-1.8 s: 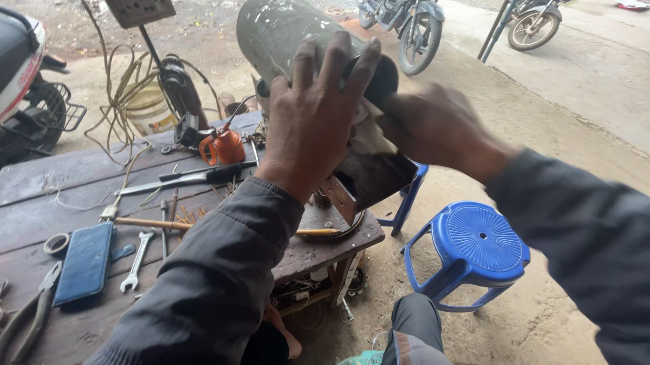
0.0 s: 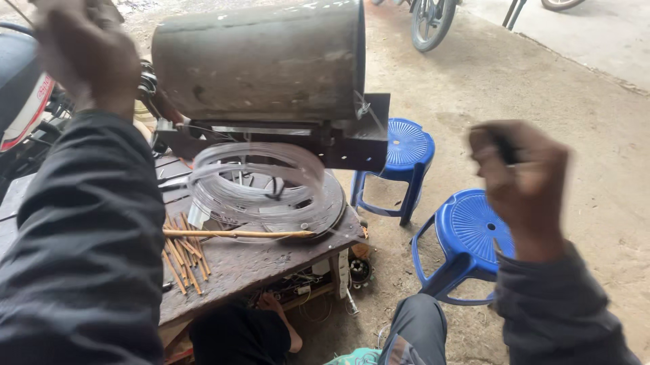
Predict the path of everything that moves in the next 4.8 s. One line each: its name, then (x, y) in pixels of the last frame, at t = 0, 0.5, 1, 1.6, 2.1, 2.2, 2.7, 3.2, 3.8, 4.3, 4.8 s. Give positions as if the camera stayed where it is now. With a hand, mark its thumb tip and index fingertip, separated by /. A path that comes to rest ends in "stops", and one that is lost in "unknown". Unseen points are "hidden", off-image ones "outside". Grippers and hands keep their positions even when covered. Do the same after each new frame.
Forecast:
olive-green cylindrical motor stator housing: (259, 63) (270, 65) (272, 62) (295, 59) (299, 98) (312, 71) (305, 85) (298, 101) (309, 101) (255, 68) (262, 71)
folded white insulation sheet: hidden hidden hidden hidden hidden hidden hidden (353, 220) (223, 225) hidden hidden
right hand: (469, 134)/(468, 134) (375, 200)/(357, 176) (323, 124)/(324, 109) (315, 89)/(317, 77) (340, 108)/(366, 109) (342, 118)/(352, 116) (316, 93)/(328, 93) (433, 245)/(441, 240) (230, 223)/(241, 215) (320, 170)/(307, 160) (302, 162)/(283, 139)

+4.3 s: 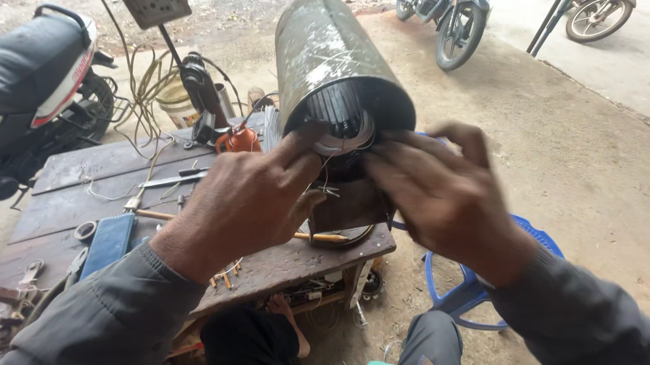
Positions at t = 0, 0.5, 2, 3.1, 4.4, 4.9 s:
left hand: (320, 196)/(314, 157) (305, 192)/(308, 169) (333, 176)/(336, 96) (360, 177)/(349, 111) stops
right hand: (387, 176)/(377, 165) (366, 166)/(349, 142) (354, 160)/(351, 137) (369, 159)/(374, 151) (358, 199)/(361, 161) (377, 183)/(364, 173)

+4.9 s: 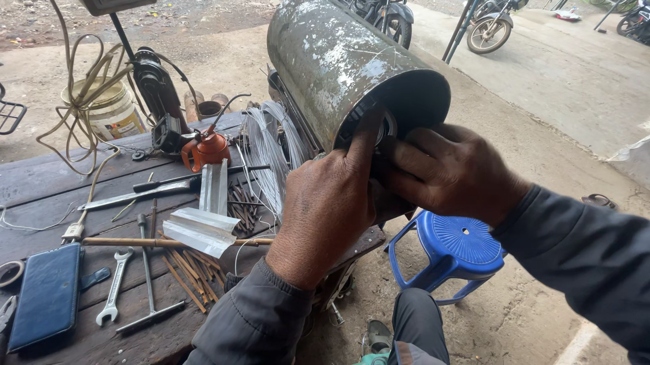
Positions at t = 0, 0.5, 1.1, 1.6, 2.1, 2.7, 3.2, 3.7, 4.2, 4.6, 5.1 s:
olive-green cylindrical motor stator housing: (350, 69) (349, 68) (348, 72) (350, 68) (348, 71) (351, 71) (357, 74) (361, 84) (363, 77) stops
left hand: (377, 178)/(369, 105) (376, 177)/(368, 105) (370, 180)/(370, 107) (391, 187)/(368, 105) (376, 181)/(369, 106) (363, 189)/(373, 110) (361, 192)/(377, 129) (318, 226)/(329, 191) (345, 158)/(332, 159) (345, 178)/(341, 165) (361, 201)/(361, 159)
right hand: (397, 178)/(385, 170) (386, 167)/(408, 164) (402, 165)/(390, 157) (388, 164)/(379, 167) (395, 187)/(394, 173) (413, 173)/(412, 167) (448, 130)/(449, 145) (399, 182)/(415, 171) (394, 159)/(390, 142) (389, 161)/(396, 162) (384, 195)/(383, 155)

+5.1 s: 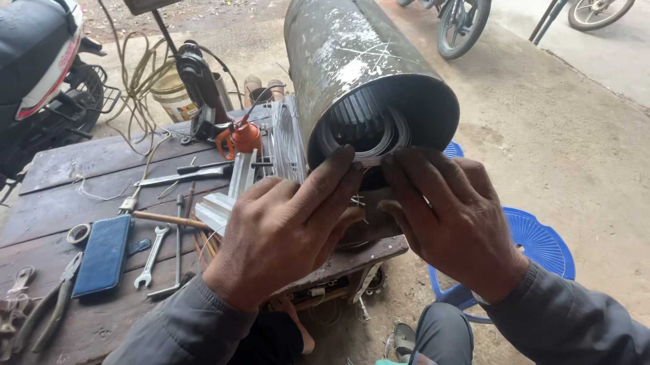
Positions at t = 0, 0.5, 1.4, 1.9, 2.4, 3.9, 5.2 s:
olive-green cylindrical motor stator housing: (361, 76) (373, 84) stops
left hand: (353, 212)/(356, 167) (377, 241)/(349, 167) (276, 220)/(272, 210) (265, 199)/(269, 195) (270, 201)/(270, 197) (334, 285)/(332, 282) (412, 343)/(404, 328)
right hand: (387, 207)/(387, 163) (400, 186)/(382, 164) (352, 342)/(348, 322) (400, 344)/(394, 323) (389, 349)/(383, 324) (380, 285)/(376, 251) (424, 139)/(423, 134)

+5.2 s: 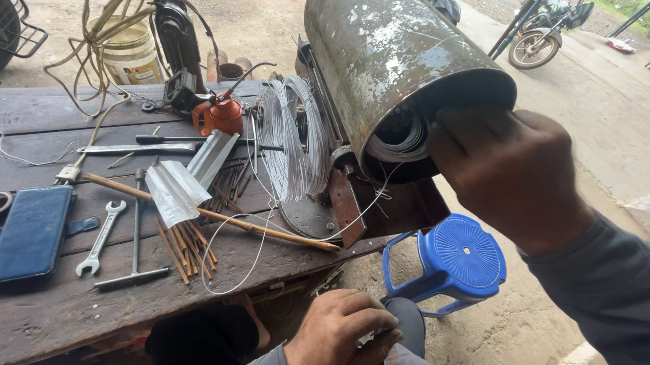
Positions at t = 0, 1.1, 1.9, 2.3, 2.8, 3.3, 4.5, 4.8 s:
olive-green cylindrical motor stator housing: (401, 66) (407, 75) (403, 93) (394, 93) (415, 91) stops
thin dark wooden wedge stick: hidden (372, 117) (370, 122) (354, 122) hidden hidden (310, 270) (443, 254)
left hand: (401, 338)/(393, 323) (379, 158)/(366, 73) (380, 160)/(360, 76) (392, 152)/(360, 58) (207, 277)/(200, 274) (242, 197)/(226, 183) (321, 303)/(322, 301) (350, 323)/(351, 304)
right hand: (447, 141)/(447, 137) (439, 107)/(443, 104) (430, 107)/(444, 105) (435, 105)/(446, 108) (395, 296)/(411, 286) (349, 360)/(348, 345) (319, 303)/(317, 292) (443, 268)/(446, 252)

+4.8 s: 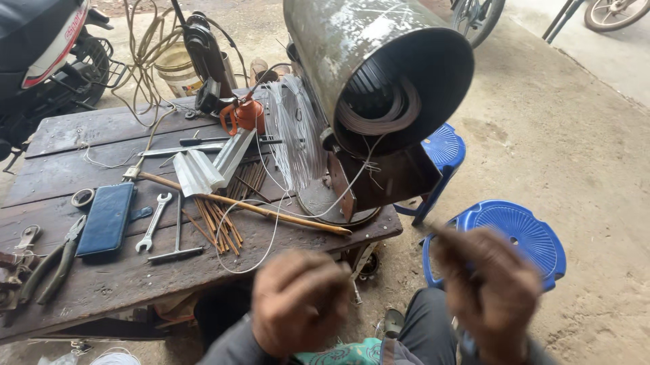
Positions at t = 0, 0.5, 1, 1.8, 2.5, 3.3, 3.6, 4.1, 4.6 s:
thin dark wooden wedge stick: (435, 229) (388, 119) (356, 125) (354, 113) (345, 106) hidden hidden hidden hidden
left hand: (340, 293)/(338, 275) (326, 156)/(317, 82) (319, 154)/(319, 85) (332, 148)/(317, 81) (326, 122)/(310, 57) (325, 113)/(312, 52) (323, 119)/(312, 57) (318, 106)/(311, 55) (316, 105)/(311, 53)
right hand: (435, 244)/(438, 227) (385, 129)/(387, 125) (353, 144)/(363, 137) (357, 139)/(353, 127) (344, 140)/(349, 130) (327, 96)/(338, 94) (330, 91)/(339, 87) (320, 78)/(332, 54) unknown

